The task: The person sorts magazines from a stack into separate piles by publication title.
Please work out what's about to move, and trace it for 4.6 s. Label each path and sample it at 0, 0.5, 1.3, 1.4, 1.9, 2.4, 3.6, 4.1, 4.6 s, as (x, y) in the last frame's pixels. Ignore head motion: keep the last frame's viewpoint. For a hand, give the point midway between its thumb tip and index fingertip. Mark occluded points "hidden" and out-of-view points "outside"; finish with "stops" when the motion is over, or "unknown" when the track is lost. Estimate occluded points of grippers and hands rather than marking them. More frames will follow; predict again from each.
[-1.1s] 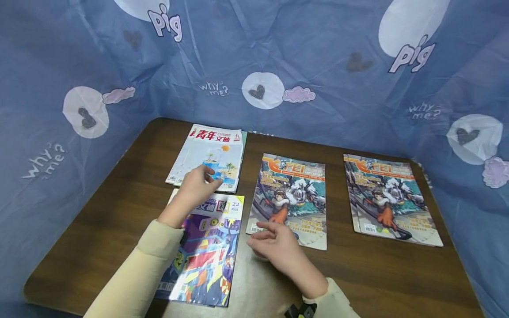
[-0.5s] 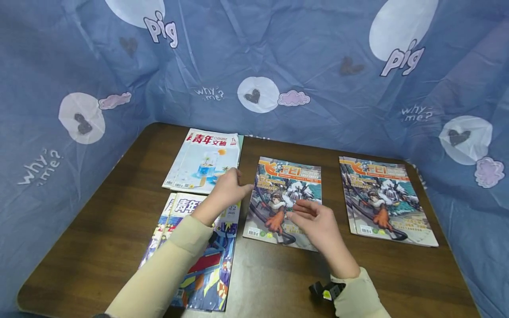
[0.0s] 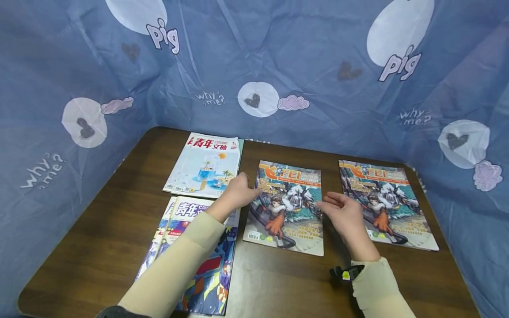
comic magazine with orange title: (286, 206) (286, 206) (289, 206) (289, 205) (291, 201) (303, 195) (395, 199) (392, 199) (390, 201)
left hand: (252, 184) (255, 186) (261, 192) (262, 194) (263, 186) (273, 184) (352, 189) (351, 200) (352, 202)
right hand: (317, 195) (319, 198) (317, 201) (317, 201) (318, 200) (329, 199) (414, 199) stops

